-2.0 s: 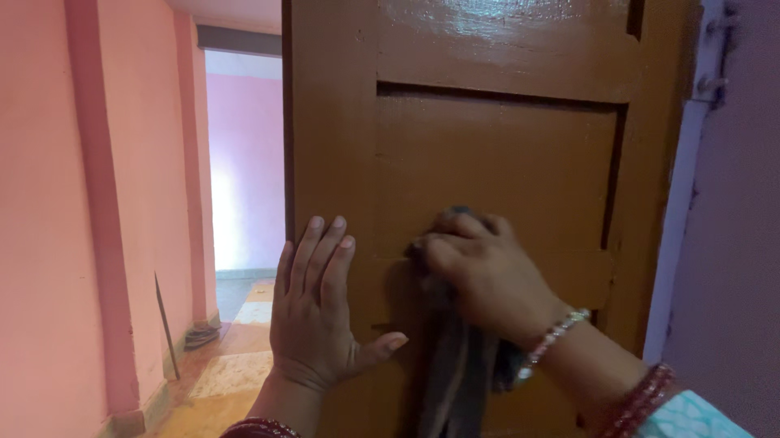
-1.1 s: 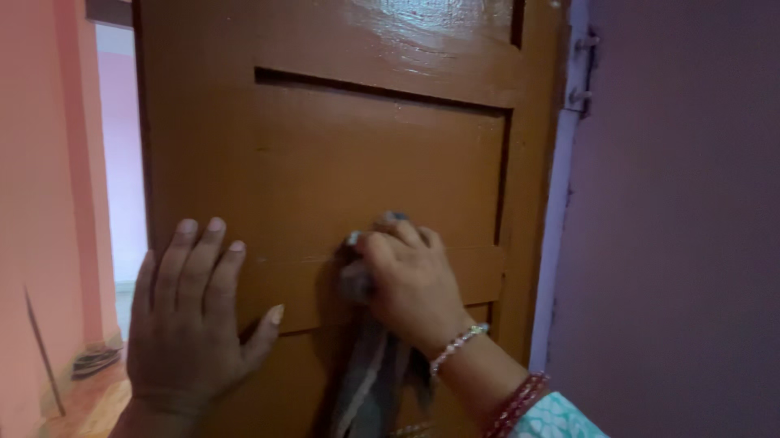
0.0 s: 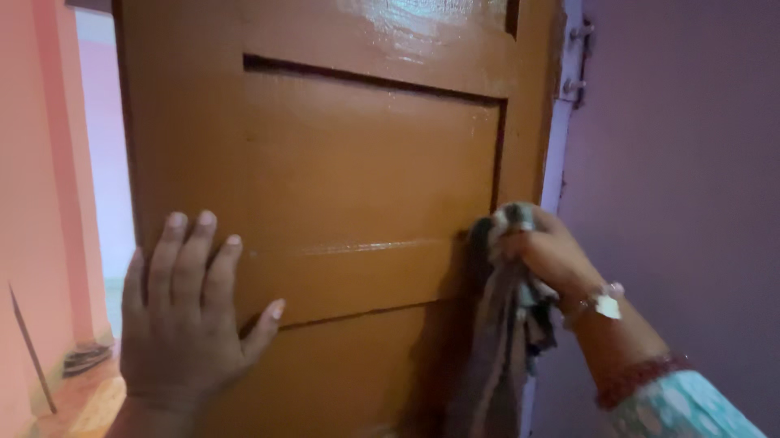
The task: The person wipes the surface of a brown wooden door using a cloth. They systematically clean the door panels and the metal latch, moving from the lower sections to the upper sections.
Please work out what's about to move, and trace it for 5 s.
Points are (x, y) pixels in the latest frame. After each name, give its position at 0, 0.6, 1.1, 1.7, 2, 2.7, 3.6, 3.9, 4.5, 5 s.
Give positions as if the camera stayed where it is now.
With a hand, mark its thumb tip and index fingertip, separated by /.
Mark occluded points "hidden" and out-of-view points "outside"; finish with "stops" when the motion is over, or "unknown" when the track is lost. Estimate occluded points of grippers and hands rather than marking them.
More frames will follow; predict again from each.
grey striped cloth: (507, 304) (494, 328) (457, 308) (244, 307) (280, 257) (477, 189) (400, 186) (495, 184) (486, 133) (496, 119)
left hand: (275, 297)/(226, 240) (271, 297)/(221, 240) (280, 306)/(215, 239) (255, 323)/(189, 239) (243, 306)/(198, 250) (212, 282)/(211, 254) (274, 304)/(224, 229) (266, 301)/(209, 219) (199, 244)/(185, 222) (279, 116)/outside
right hand: (503, 241)/(495, 221) (485, 259)/(484, 225) (444, 242)/(455, 219) (252, 272)/(253, 240) (261, 189)/(256, 172) (481, 165)/(505, 138) (391, 179)/(394, 132) (487, 178)/(493, 141) (504, 55)/(518, 11) (511, 40)/(514, 4)

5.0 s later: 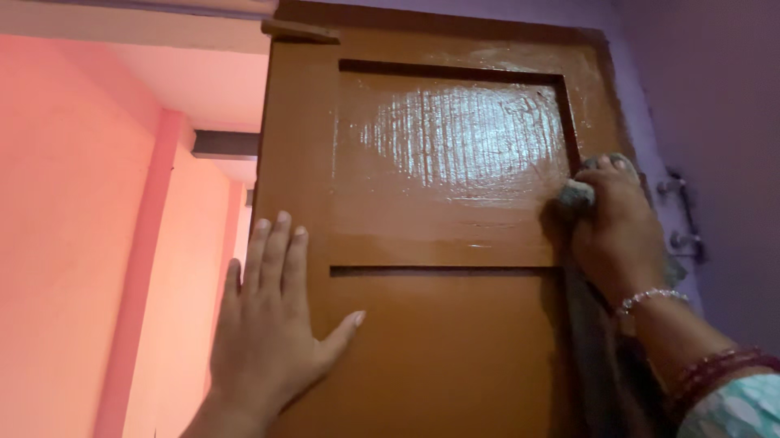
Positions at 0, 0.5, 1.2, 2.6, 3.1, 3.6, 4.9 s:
grey striped cloth: (591, 286) (466, 273) (368, 285) (578, 269) (576, 179) (489, 176) (581, 203)
left hand: (357, 311)/(293, 226) (361, 316)/(264, 224) (352, 310)/(279, 228) (356, 201)/(293, 140) (362, 194)/(295, 138) (355, 181)/(299, 142) (356, 189)/(297, 139)
right hand: (586, 209)/(580, 179) (453, 199)/(452, 162) (346, 225)/(345, 181) (565, 159)/(576, 141) (536, 80)/(605, 38) (484, 36)/(522, 34) (560, 95)/(564, 70)

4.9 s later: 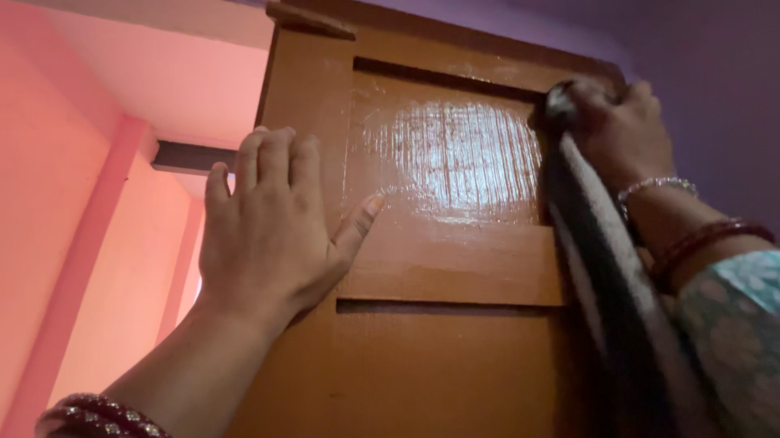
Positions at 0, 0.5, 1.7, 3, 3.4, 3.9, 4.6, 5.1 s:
grey striped cloth: (597, 237) (580, 203) (399, 327) (623, 245) (582, 291) (341, 361) outside (513, 351)
left hand: (371, 206)/(301, 143) (368, 174)/(291, 96) (375, 246)/(277, 92) (394, 241)/(322, 135) (360, 207)/(258, 114) (337, 231)/(223, 127) outside/(215, 252) (358, 364)/(301, 247)
right hand: (577, 124)/(581, 100) (576, 74)/(581, 55) (288, 255)/(258, 194) (604, 135)/(607, 105) (545, 180)/(550, 135) (252, 198)/(254, 132) (211, 377)/(187, 304) (527, 248)/(509, 210)

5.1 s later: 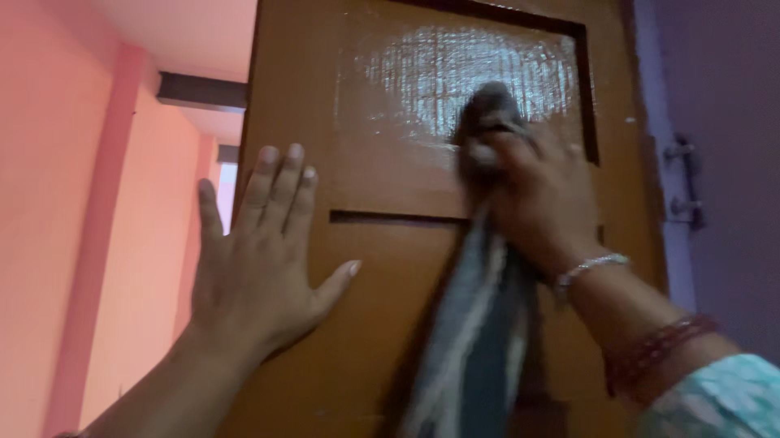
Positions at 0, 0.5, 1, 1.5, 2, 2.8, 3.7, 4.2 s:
grey striped cloth: (485, 262) (633, 192) (589, 114) (492, 167) (349, 246) (373, 353) outside outside
left hand: (352, 264)/(303, 168) (352, 223)/(325, 145) (355, 201)/(315, 105) (364, 186)/(298, 77) (329, 169)/(236, 80) (285, 332)/(272, 274) (290, 336)/(290, 289) (316, 366)/(270, 283)
right hand: (505, 174)/(492, 140) (653, 132)/(666, 100) outside unknown

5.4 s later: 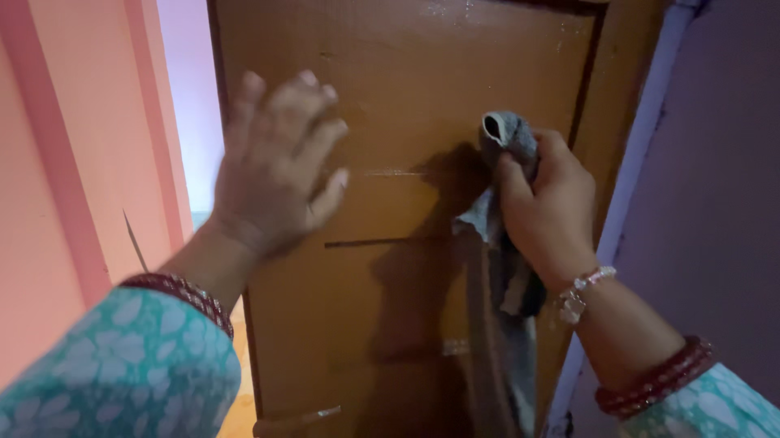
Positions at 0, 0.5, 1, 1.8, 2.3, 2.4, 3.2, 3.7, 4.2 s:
grey striped cloth: (502, 243) (448, 260) (375, 286) (355, 340) (408, 310) (417, 318) (333, 355) (351, 357) (308, 236)
left hand: (343, 172)/(337, 126) (390, 289)/(383, 272) (352, 154)/(370, 138) (329, 225)/(347, 195) (301, 236)/(322, 202) (299, 277)/(321, 244) (289, 204)/(298, 148) (274, 199)/(283, 127) (215, 149)/(174, 68)
right hand: (506, 161)/(521, 142) (505, 163)/(512, 151) (381, 351)/(419, 259) (415, 373)/(424, 286) (429, 292)/(409, 279) (462, 271)/(439, 261) (323, 347)/(334, 296) (365, 313)/(378, 281) (234, 235)/(257, 162)

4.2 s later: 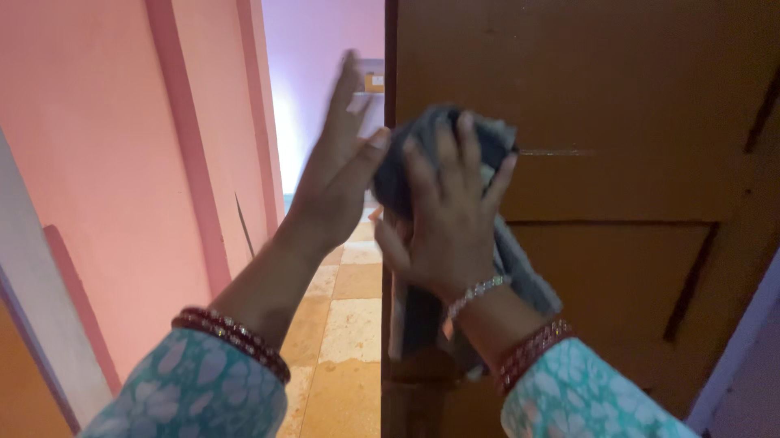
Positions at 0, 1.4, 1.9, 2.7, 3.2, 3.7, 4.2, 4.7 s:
grey striped cloth: (451, 219) outside outside outside outside outside (527, 109) outside
left hand: (382, 136)/(349, 62) outside (562, 61)/outside (537, 9)/outside (529, 22)/outside (542, 2)/outside (568, 98)/outside (566, 79)/outside
right hand: (382, 215)/(410, 148) outside outside outside outside outside (516, 119)/(516, 108) outside

